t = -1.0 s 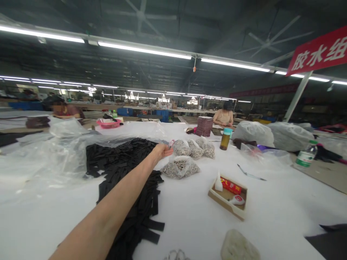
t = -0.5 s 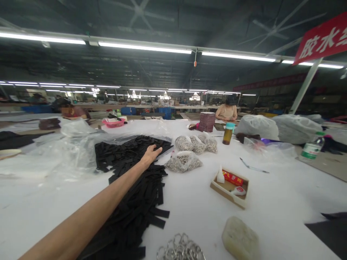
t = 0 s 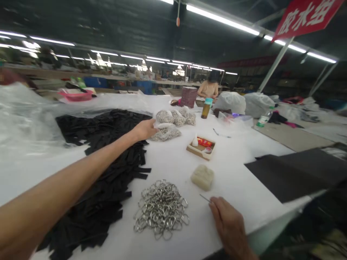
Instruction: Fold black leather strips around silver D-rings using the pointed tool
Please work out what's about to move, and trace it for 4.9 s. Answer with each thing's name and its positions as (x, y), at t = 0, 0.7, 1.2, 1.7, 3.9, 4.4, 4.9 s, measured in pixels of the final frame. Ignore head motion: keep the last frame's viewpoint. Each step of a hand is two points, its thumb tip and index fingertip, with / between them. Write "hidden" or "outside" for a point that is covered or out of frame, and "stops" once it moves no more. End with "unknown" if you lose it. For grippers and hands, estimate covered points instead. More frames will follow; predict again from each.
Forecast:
pointed tool with white handle: (209, 201) (204, 241) (206, 247) hidden hidden outside outside
left hand: (159, 132)/(157, 127) (200, 230)/(200, 237) (194, 213)/(196, 230) (194, 255)/outside outside/(97, 245) (90, 232)/(92, 234) (107, 217)/(104, 232)
right hand: (213, 206)/(210, 204) (201, 242)/(197, 210) (212, 232)/(200, 217) unknown

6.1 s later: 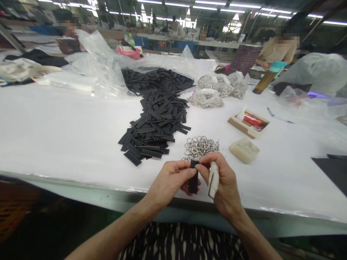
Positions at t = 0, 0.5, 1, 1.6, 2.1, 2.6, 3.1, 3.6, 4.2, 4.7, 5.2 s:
pointed tool with white handle: (214, 178) (215, 196) (228, 189) (218, 176) (215, 170) (215, 167) (225, 165) (219, 169) (219, 171) (231, 187) (215, 194)
silver D-ring: hidden hidden hidden hidden hidden hidden (214, 171) (209, 169) (209, 173) (199, 166) (197, 170)
left hand: (199, 170)/(201, 179) (202, 168)/(198, 170) (195, 167)/(192, 170) (199, 171)/(200, 172) (199, 171)/(200, 172) (199, 172)/(199, 175) (200, 173)/(204, 176) (201, 176)/(206, 179) (203, 180)/(204, 184) (198, 170)/(197, 161) (195, 173)/(195, 166)
right hand: (200, 165)/(203, 164) (206, 187)/(199, 191) (224, 179)/(218, 173) (213, 167)/(210, 164) (210, 165)/(208, 160) (215, 164)/(204, 162) (213, 160)/(213, 157) (210, 164)/(207, 163) (209, 167)/(206, 167) (215, 174)/(213, 169) (207, 183)/(203, 188)

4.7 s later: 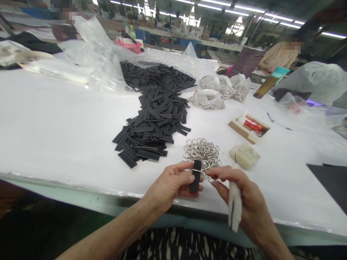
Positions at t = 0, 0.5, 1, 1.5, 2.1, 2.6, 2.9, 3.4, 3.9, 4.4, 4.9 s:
pointed tool with white handle: (235, 198) (216, 204) (220, 209) (221, 188) (226, 187) (228, 188) (236, 184) (227, 181) (220, 179) (218, 178) (216, 177)
black leather strip: (196, 176) (197, 178) (199, 179) (200, 172) (201, 175) (204, 178) (209, 176) (203, 175) (200, 173) (197, 172) (196, 172)
silver D-ring: (199, 172) (197, 176) (200, 178) (202, 174) (203, 170) (206, 175) (211, 171) (204, 170) (201, 168) (198, 167) (196, 166)
left hand: (198, 176)/(197, 165) (195, 179)/(195, 171) (204, 175)/(200, 172) (206, 178)/(203, 171) (204, 178)/(202, 174) (206, 179)/(209, 180) (209, 183)/(207, 171) (211, 179)/(213, 181) (207, 177)/(206, 178) (203, 175)/(204, 177) (200, 173)/(200, 177)
right hand: (217, 182)/(216, 178) (207, 190)/(203, 197) (209, 194)/(204, 198) (206, 176)/(211, 177) (209, 176)/(213, 174) (211, 178)/(215, 177) (215, 175)/(221, 172) (209, 174)/(216, 172) (206, 171)/(211, 170) (203, 171)/(209, 169) (203, 171)/(207, 168)

